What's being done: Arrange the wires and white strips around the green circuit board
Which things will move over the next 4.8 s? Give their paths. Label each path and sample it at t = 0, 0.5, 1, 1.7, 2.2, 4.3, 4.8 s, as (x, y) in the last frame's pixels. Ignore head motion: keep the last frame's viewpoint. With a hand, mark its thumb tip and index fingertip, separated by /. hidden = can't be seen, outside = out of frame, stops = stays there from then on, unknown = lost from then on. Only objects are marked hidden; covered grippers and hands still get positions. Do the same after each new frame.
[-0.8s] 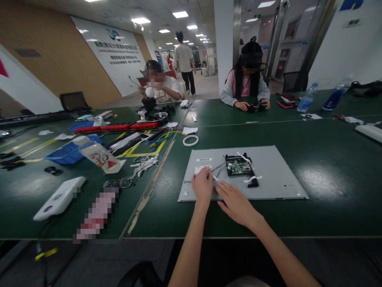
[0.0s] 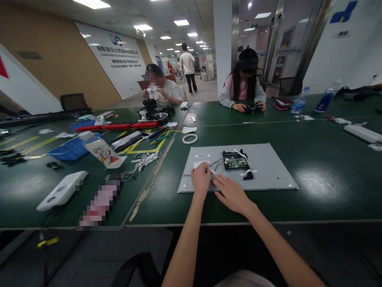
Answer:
left hand: (208, 168)/(208, 163) (211, 176)/(212, 171) (210, 179)/(210, 173) (210, 180)/(209, 174) (213, 182)/(213, 170) (211, 183)/(212, 180) (210, 183)/(212, 181)
right hand: (217, 193)/(213, 181) (219, 203)/(214, 191) (218, 207)/(213, 194) (258, 204)/(251, 183) (259, 203)/(252, 183) unknown

